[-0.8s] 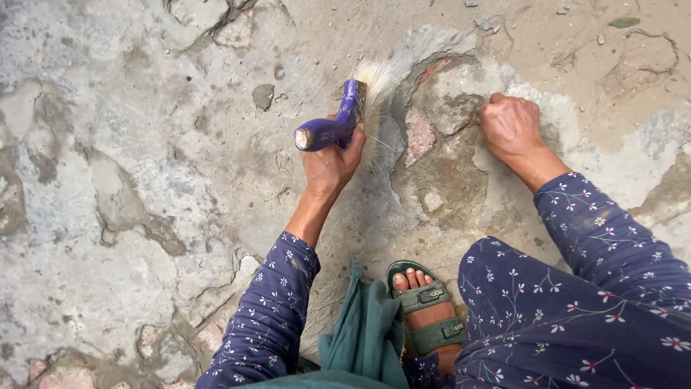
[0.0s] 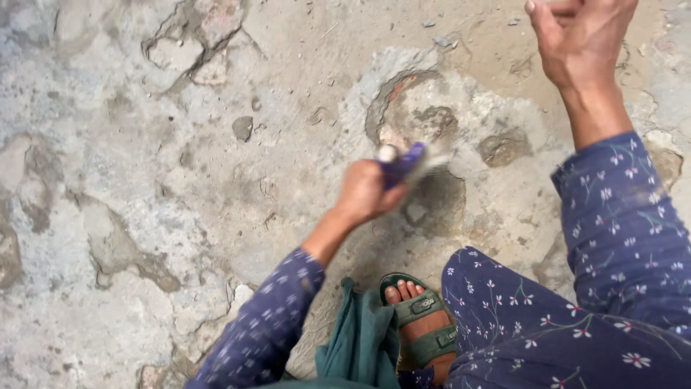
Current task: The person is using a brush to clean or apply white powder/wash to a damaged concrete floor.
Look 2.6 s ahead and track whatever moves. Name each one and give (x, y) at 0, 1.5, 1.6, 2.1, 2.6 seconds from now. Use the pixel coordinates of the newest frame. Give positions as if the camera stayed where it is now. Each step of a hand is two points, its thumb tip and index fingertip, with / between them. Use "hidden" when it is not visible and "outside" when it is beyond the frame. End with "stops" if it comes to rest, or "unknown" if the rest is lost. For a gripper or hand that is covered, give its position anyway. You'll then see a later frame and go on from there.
purple-handled brush with white bristles: (406, 163) (268, 336) (266, 348) (248, 338) (303, 234)
left hand: (395, 181)/(391, 171) (192, 313)/(169, 293) (164, 317)/(133, 307) (116, 388)/outside outside

